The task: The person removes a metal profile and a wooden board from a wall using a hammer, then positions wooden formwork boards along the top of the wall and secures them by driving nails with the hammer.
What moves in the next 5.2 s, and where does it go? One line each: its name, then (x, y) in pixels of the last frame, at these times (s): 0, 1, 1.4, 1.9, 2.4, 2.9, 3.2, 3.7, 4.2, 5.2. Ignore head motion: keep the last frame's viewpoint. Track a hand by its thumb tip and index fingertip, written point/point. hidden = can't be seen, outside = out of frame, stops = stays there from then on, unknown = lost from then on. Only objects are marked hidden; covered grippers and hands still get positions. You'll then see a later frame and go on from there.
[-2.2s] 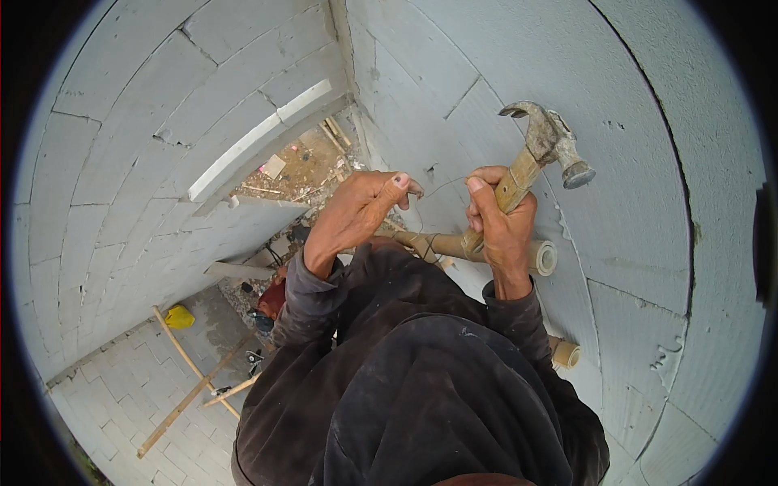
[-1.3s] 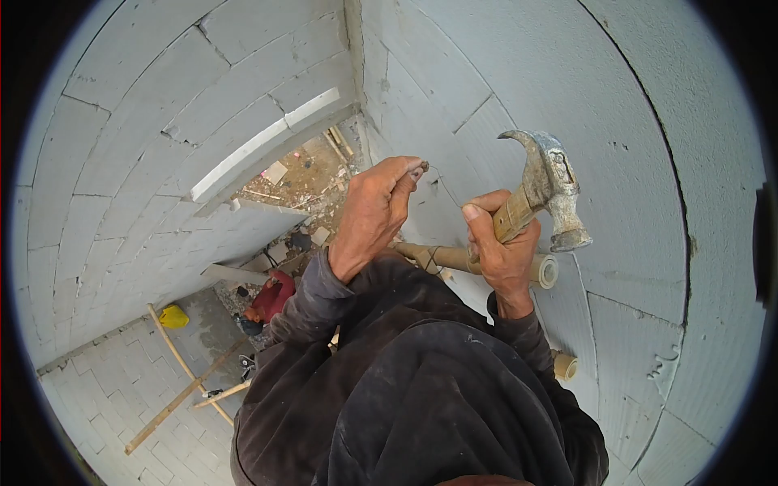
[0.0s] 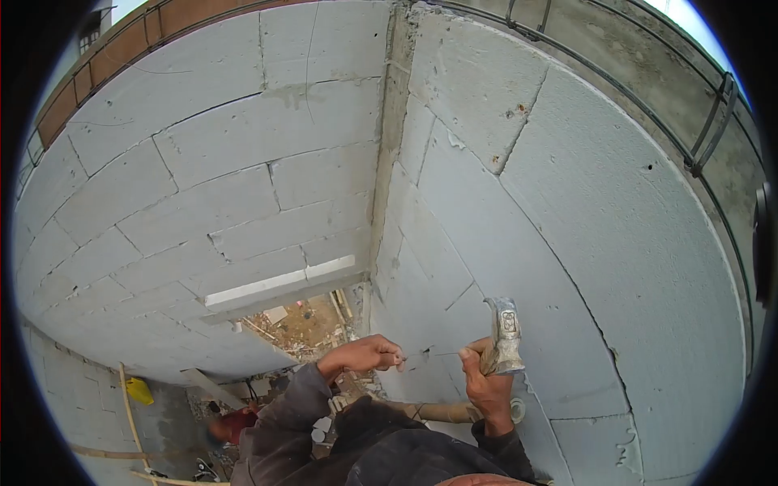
claw hammer with wooden handle: (496, 350) (455, 339) (463, 330) (461, 332) (470, 344) (448, 340) (422, 355) (437, 353) (424, 359) (426, 357)
long steel nail: (401, 358) (415, 343) (420, 363) (415, 327) (443, 358) (418, 378) (404, 370) (388, 360) hidden hidden
short piece of thin wire: (438, 354) (492, 326) (437, 351) (435, 349) (440, 346) (451, 333) (458, 325) hidden hidden hidden
left hand: (395, 358)/(394, 368) (406, 343)/(411, 337) (413, 356)/(415, 372) (414, 328)/(423, 336) (433, 348)/(439, 364) (414, 361)/(414, 376) (406, 369)/(410, 363) (390, 363)/(392, 370) (316, 414)/(314, 415) (273, 421)/(276, 427)
right hand: (462, 356)/(466, 353) (456, 346)/(456, 323) (443, 342)/(449, 342) (442, 345)/(443, 342) (449, 344)/(450, 343) (443, 347)/(447, 344) (434, 361)/(434, 354) (433, 359)/(435, 351) (438, 370)/(432, 353) (433, 370)/(436, 358)

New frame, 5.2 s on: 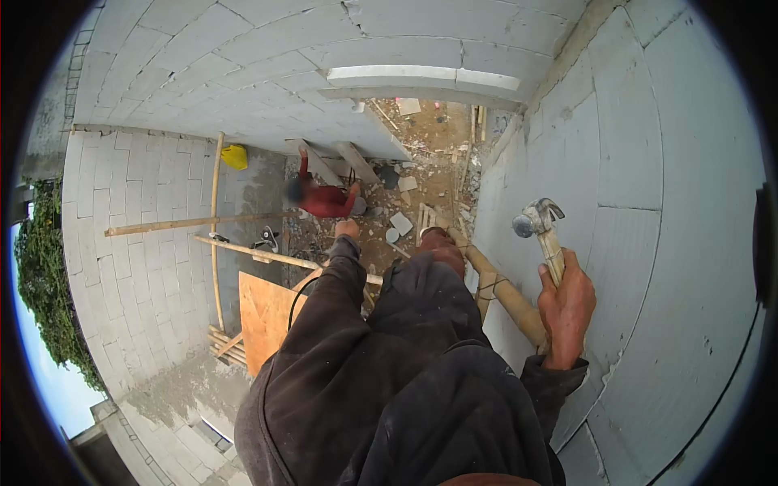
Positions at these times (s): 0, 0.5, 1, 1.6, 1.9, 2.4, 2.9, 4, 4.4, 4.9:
claw hammer with wooden handle: (551, 247) (549, 245) (546, 246) (544, 249) (544, 247) (545, 247) (545, 251) (540, 252) (509, 235) (487, 207)
grey plywood formwork board: hidden hidden (292, 198) (292, 198) (292, 198) (342, 230) (344, 218) (386, 198) (436, 178) (492, 164)
left hand: (350, 214)/(350, 221) (385, 218)/(381, 216) (369, 214)/(370, 215) (361, 230)/(354, 235) (359, 245)/(346, 254) (349, 255)/(329, 237) (336, 250)/(326, 232) (343, 173)/(337, 176) (378, 124)/(374, 136) (456, 94)/(451, 110)
right hand: (547, 269)/(559, 256) (548, 269)/(560, 265) (542, 271)/(556, 267) (538, 269)/(554, 263) (540, 270)/(552, 263) (542, 270)/(554, 261) (542, 270)/(554, 259) (539, 272)/(553, 254) (515, 259)/(528, 234) (503, 244)/(513, 218)

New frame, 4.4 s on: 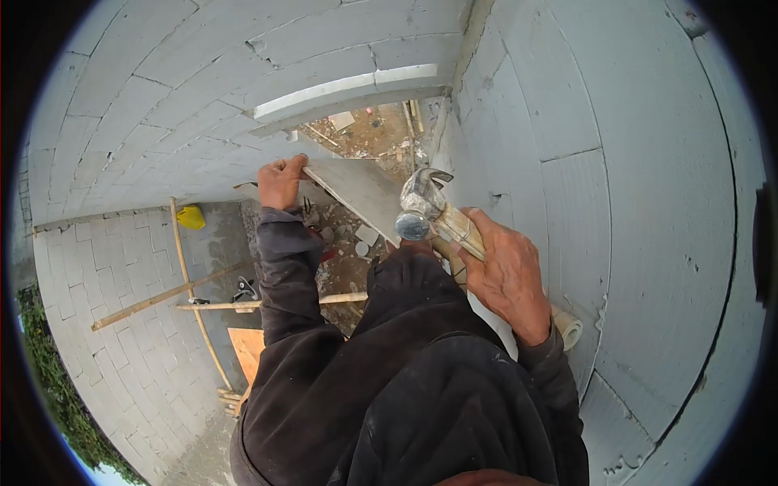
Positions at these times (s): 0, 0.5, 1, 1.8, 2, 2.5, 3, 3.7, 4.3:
claw hammer with wooden handle: (450, 224) (419, 204) (530, 218) (629, 416) (634, 477) outside outside outside outside
grey plywood formwork board: (362, 192) (405, 164) (493, 223) (643, 329) (663, 363) (662, 413) outside outside hidden
left hand: (302, 153)/(303, 166) (359, 105)/(361, 121) (446, 131)/(446, 118) (604, 162)/(535, 118) (691, 241)/(614, 155) unknown
right hand: (462, 245)/(469, 216) (447, 234)/(448, 206) (551, 254)/(557, 241) (621, 433)/(661, 415) (620, 483)/(656, 479) unknown

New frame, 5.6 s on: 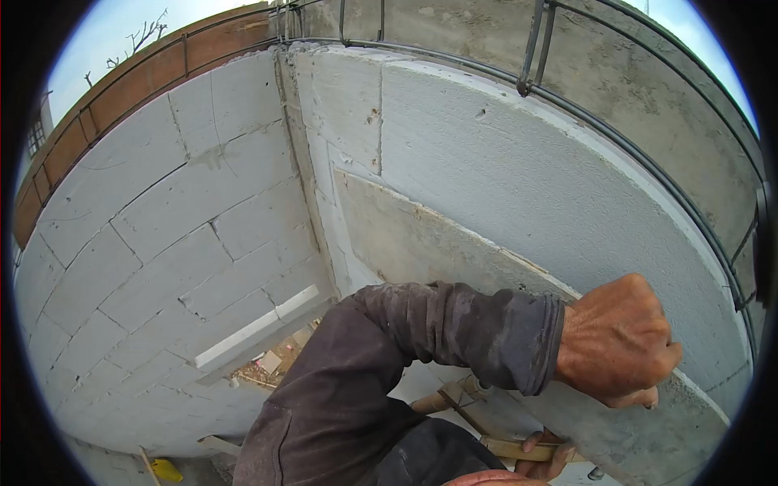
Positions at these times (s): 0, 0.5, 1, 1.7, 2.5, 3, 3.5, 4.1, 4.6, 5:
claw hammer with wooden handle: (547, 453) (504, 425) (486, 329) (503, 312) (493, 275) (502, 267) (500, 249) (514, 263) (497, 257) (556, 344)
grey plywood formwork board: (535, 328) (521, 224) (505, 155) (491, 133) (485, 97) (504, 102) (501, 90) (553, 117) (510, 98) (536, 96)
left hand: (639, 387)/(639, 352) (723, 299)/(700, 254) unknown
right hand: (578, 441)/(576, 416) (538, 416)/(509, 376) (511, 306)/(535, 252) (532, 295)/(542, 240) (485, 241)/(515, 206) (510, 231)/(527, 196) (502, 212)/(528, 179) (497, 224)/(516, 195) (496, 222)/(528, 185) (557, 334)/(544, 281)

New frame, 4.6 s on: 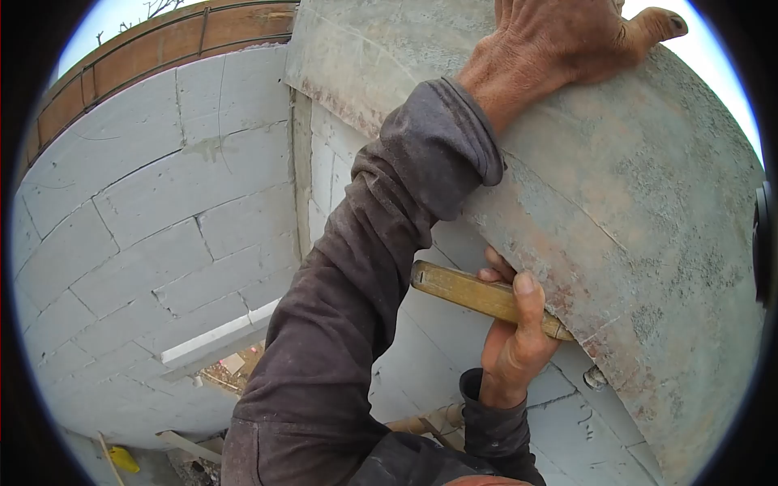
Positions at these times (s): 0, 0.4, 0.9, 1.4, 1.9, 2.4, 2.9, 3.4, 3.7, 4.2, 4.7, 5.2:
claw hammer with wooden handle: (517, 306) (556, 386) (598, 453) hidden hidden (651, 483) (627, 449) (586, 397) (525, 373) (531, 369) (536, 335) (534, 333)
grey plywood formwork board: (565, 164) (583, 164) (650, 252) (690, 296) (692, 283) (661, 283) (625, 230) (552, 156) (553, 154) (599, 188) (579, 167) (558, 153)
left hand: (678, 34)/(594, 38) (674, 31)/(596, 38) outside/(595, 41) (650, 10)/(583, 32) (643, 10)/(575, 37) (651, 8)/(587, 45) unknown
right hand: (524, 275)/(552, 241) (560, 377)/(548, 328) (567, 449)/(569, 419) (682, 469)/(694, 451) unknown

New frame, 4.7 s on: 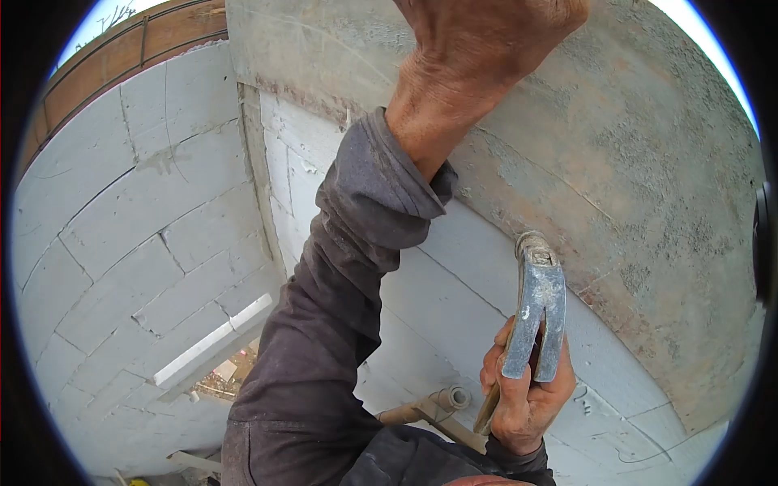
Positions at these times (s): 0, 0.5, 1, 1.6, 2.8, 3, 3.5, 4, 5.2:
claw hammer with wooden handle: (530, 328) (527, 325) (530, 331) (527, 323) (453, 355) (453, 340) (472, 303) (558, 297) (586, 310)
grey plywood formwork board: (577, 146) (539, 125) (551, 138) (563, 137) (598, 192) (598, 190) (598, 180) (584, 137) (626, 169)
long steel nail: hidden (325, 304) (357, 280) (437, 192) (429, 195) (434, 194) (439, 189) (446, 188) (445, 186)
left hand: outside (327, 299)/(336, 287) (340, 263)/(347, 258) (445, 188)/(441, 176) (434, 186)/(439, 173) (437, 186)/(442, 174) (437, 177)/(437, 163) (422, 178)/(432, 154) outside
right hand: (505, 355)/(521, 319) (506, 351)/(525, 302) (513, 352)/(534, 303) (514, 350)/(525, 299) (464, 360)/(454, 316) (466, 338)/(467, 285) (482, 326)/(484, 269) (540, 318)/(601, 264) (554, 318)/(627, 267)

